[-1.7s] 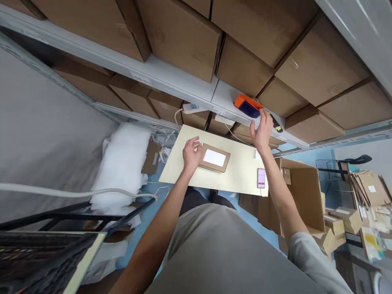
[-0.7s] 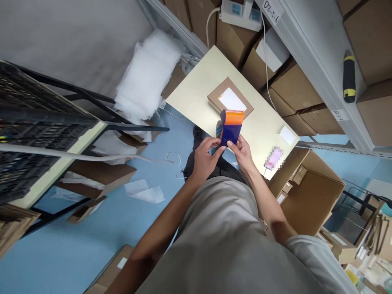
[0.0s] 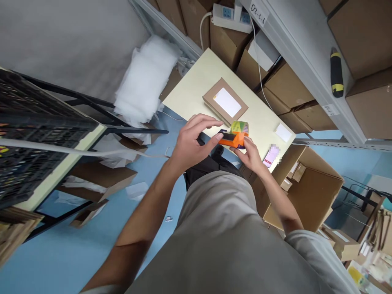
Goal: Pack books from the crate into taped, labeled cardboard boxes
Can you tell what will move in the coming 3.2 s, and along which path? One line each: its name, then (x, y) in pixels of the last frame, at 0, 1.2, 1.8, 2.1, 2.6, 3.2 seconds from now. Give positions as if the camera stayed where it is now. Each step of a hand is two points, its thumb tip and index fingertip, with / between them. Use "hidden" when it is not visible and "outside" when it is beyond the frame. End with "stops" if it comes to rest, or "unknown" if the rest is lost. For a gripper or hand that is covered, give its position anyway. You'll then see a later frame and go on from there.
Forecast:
orange and blue tape dispenser: (234, 136) (239, 141) (241, 141) (242, 141) (234, 147) (235, 147)
left hand: (223, 134)/(223, 125) (212, 152)/(217, 151) (213, 148)/(216, 148) (216, 148)/(218, 149) (219, 136)/(219, 139) (219, 138)/(220, 140)
right hand: (230, 149)/(230, 142) (238, 153)/(235, 149) (240, 153)/(236, 148) (240, 150)/(237, 149) (233, 155)/(235, 152) (237, 156)/(240, 157)

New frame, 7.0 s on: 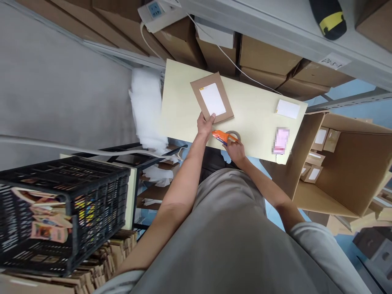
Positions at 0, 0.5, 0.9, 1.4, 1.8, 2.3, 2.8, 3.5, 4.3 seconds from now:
orange and blue tape dispenser: (225, 138) (253, 123) (241, 123) (221, 138) (247, 145) (244, 126) (228, 137) (244, 128) (244, 134)
small cardboard box with white label: (212, 99) (213, 99) (216, 102) (211, 117) (211, 116) (211, 118) (203, 114) (208, 117) (210, 116)
left hand: (216, 111)/(210, 110) (217, 112)/(210, 110) (209, 115)/(205, 105) (215, 114)/(210, 100) (216, 114)/(210, 100) (216, 116)/(214, 101) (229, 129)/(227, 119) (225, 136)/(221, 119) (224, 138)/(223, 121)
right hand: (224, 146)/(229, 142) (251, 130)/(257, 125) (240, 131)/(242, 123) (216, 144)/(217, 140) (245, 152)/(250, 148) (244, 135)/(248, 130) (225, 145)/(224, 143) (246, 138)/(249, 132) (241, 141)/(248, 137)

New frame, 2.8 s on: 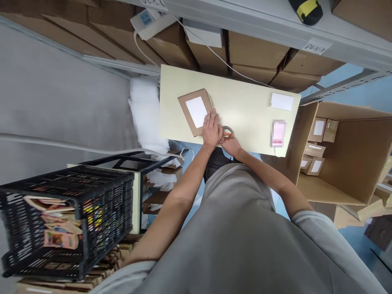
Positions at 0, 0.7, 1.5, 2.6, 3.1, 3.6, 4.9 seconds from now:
orange and blue tape dispenser: (225, 135) (241, 125) (240, 131) outside outside hidden hidden
small cardboard box with white label: (197, 112) (203, 115) (205, 114) (205, 114) (205, 114) (207, 114) (204, 117)
left hand: (225, 125)/(222, 116) (221, 133)/(216, 117) (221, 135)/(218, 118) outside (182, 55)/(193, 56) (207, 129)/(204, 117) (214, 139)/(208, 128)
right hand: (222, 142)/(222, 141) (242, 133)/(246, 127) (238, 136)/(244, 132) outside outside (221, 140)/(222, 135) (217, 129)/(218, 125)

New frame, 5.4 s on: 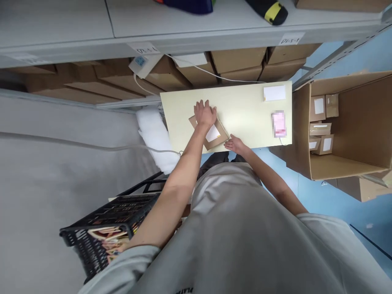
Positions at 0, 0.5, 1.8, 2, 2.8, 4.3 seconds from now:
small cardboard box with white label: (209, 131) (225, 125) (229, 127) (231, 118) (226, 114) (226, 114)
left hand: (215, 108)/(209, 103) (209, 122)/(209, 126) (216, 124)/(217, 128) (218, 129)/(217, 123) (224, 109)/(230, 110) (249, 93)/(264, 108)
right hand: (230, 134)/(225, 138) (244, 125)/(242, 125) (240, 124)/(240, 119) (245, 124)/(247, 113) (246, 119)/(245, 115) (261, 108)/(255, 108)

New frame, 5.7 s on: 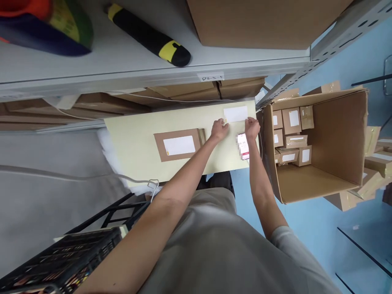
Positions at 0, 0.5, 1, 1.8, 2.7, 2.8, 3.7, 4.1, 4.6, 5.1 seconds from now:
white adhesive label sheet: (236, 114) (235, 114) (235, 113) (241, 115) (258, 111) (257, 112) (257, 112) (261, 119) (229, 143) (89, 191)
right hand: (247, 119)/(247, 118) (246, 116)/(245, 118) (246, 116)/(245, 118) (244, 107)/(246, 106) (267, 110)/(264, 114) (267, 112)/(264, 116) (266, 110)/(263, 115) (272, 121)/(268, 126) (233, 137)/(232, 135) (141, 190)/(148, 163)

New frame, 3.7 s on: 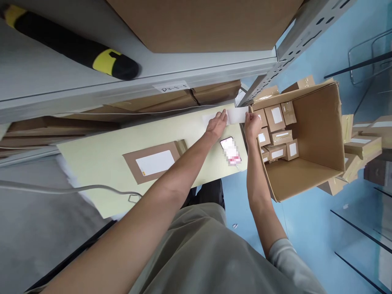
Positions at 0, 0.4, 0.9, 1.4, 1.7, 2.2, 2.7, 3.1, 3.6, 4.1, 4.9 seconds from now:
white adhesive label sheet: (238, 115) (243, 123) (216, 149) (103, 199) (29, 238) outside outside outside outside outside outside
left hand: (221, 124)/(228, 114) (224, 126)/(228, 115) (202, 139)/(215, 139) (67, 235)/(110, 213) outside/(36, 260) outside outside outside unknown
right hand: (247, 111)/(245, 117) (255, 122)/(252, 127) (214, 147)/(214, 144) (106, 232)/(111, 196) (44, 279)/(77, 212) outside outside outside outside outside outside

